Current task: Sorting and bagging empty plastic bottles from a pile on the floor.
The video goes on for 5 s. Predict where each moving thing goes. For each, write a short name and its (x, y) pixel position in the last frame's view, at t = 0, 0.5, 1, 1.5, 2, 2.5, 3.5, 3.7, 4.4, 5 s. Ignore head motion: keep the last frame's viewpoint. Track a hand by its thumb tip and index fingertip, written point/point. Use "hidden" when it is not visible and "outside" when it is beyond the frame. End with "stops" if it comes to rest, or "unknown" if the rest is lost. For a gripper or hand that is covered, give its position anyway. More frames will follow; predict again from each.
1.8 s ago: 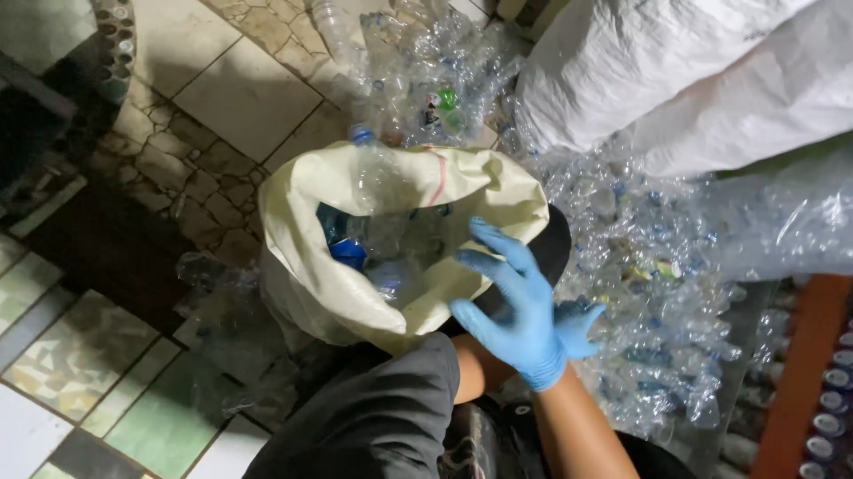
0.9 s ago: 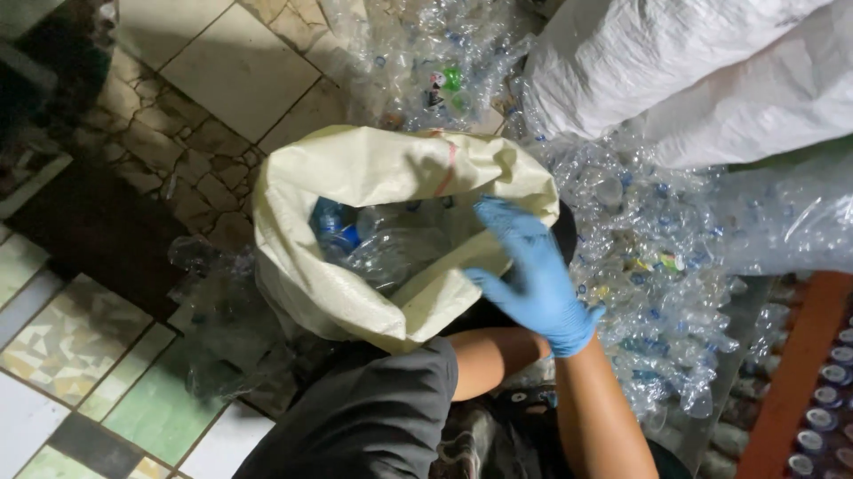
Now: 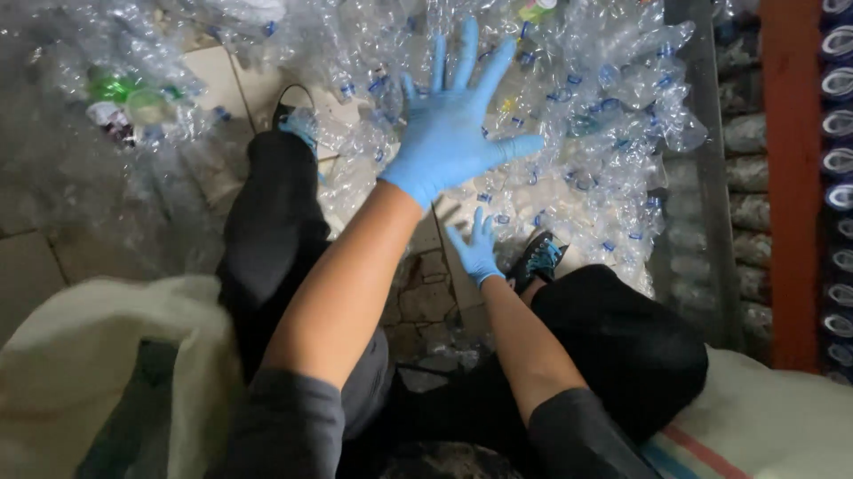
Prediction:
clear plastic bottle with blue neck ring: hidden hidden hidden (540, 200) (502, 240) (532, 310) (532, 261) (517, 282) (112, 427) hidden
left hand: (537, 137)/(509, 44) (481, 113)/(463, 88) (463, 131)/(471, 68) (512, 245)/(513, 234) (499, 277)/(495, 266) (511, 294)/(530, 326) (510, 282)/(503, 294) (508, 293)/(472, 266) (117, 432)/(7, 449) (442, 187)/(419, 169)
right hand: (454, 227)/(482, 203) (479, 174)/(484, 136) (483, 148)/(502, 123) (574, 236)/(575, 166) (501, 233)/(514, 210) (632, 313)/(580, 231) (544, 233)/(572, 221) (540, 281)/(558, 229) (493, 285)/(489, 251) (479, 230)/(482, 206)

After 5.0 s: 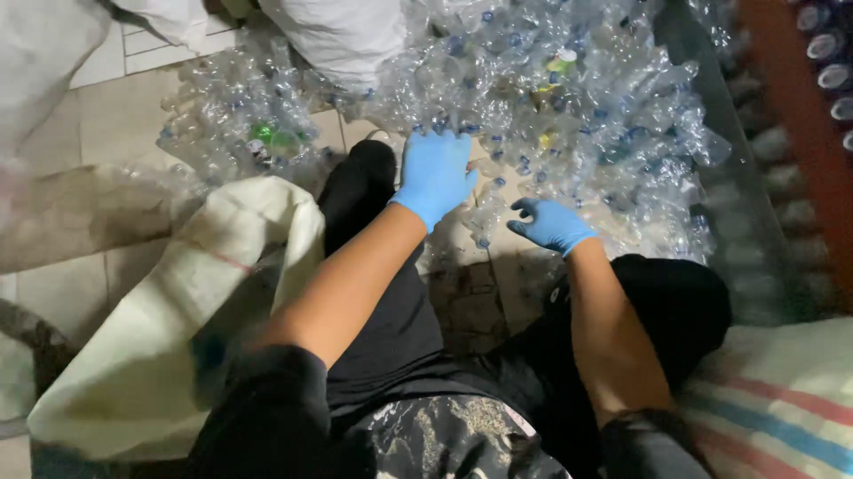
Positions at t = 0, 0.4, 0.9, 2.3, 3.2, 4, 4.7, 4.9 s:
clear plastic bottle with blue neck ring: hidden hidden hidden (501, 201) (522, 203) (468, 253) (238, 302) hidden
left hand: (472, 168)/(456, 155) (488, 157)/(477, 142) (523, 142)/(510, 127) (523, 238)/(521, 230) (529, 228)/(529, 232) (490, 281)/(473, 262) (221, 296)/(173, 287) (346, 286)/(315, 256)
right hand: (511, 224)/(515, 209) (503, 238)/(516, 238) (491, 192)/(502, 201) (499, 183)/(508, 168) (525, 200)/(522, 183) (541, 198)/(520, 184) (517, 242)/(523, 224) (514, 239)/(521, 221)

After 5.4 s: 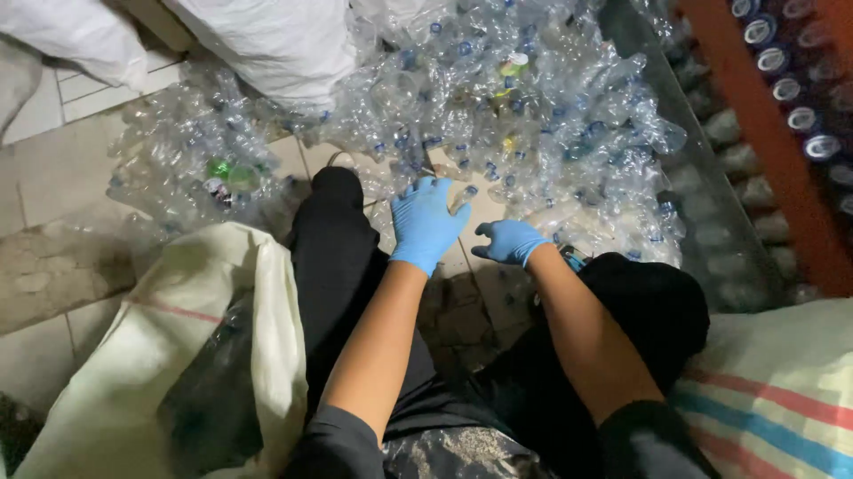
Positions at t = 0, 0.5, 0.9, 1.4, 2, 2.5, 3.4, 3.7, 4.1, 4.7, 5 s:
clear plastic bottle with blue neck ring: hidden hidden hidden (546, 104) (477, 143) (463, 165) (467, 162) (473, 152) (472, 146) (494, 129) (505, 140)
left hand: (468, 205)/(450, 191) (456, 149)/(439, 135) (475, 161)/(460, 140) (471, 141)/(454, 126) (437, 88)/(437, 103) (434, 128)/(440, 130) (462, 140)/(476, 115) (467, 115)/(455, 120) (462, 107)/(444, 113) (497, 123)/(491, 93) (509, 146)/(511, 110)
right hand: (475, 252)/(481, 235) (481, 220)/(486, 207) (514, 137)/(527, 107) (533, 114)/(538, 116) (506, 163)/(526, 124) (479, 178)/(487, 152) (501, 160)/(485, 156) (498, 165)/(497, 148) (480, 181)/(496, 129) (536, 142)/(519, 122) (548, 133)/(519, 150)

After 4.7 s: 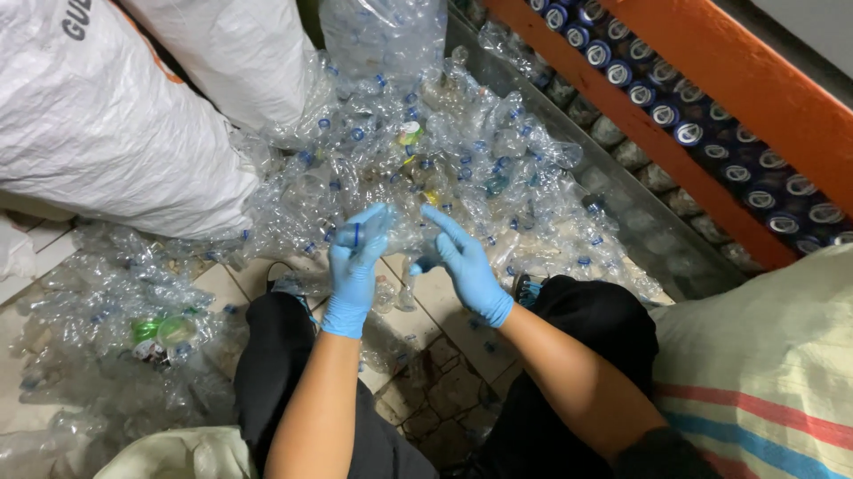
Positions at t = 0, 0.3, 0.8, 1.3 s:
left hand: (392, 233)/(379, 204) (408, 256)/(401, 218) (366, 210)/(393, 223) (389, 227)/(388, 215)
right hand: (435, 237)/(416, 219) (445, 223)/(426, 243) (419, 250)/(424, 212) (409, 276)/(412, 224)

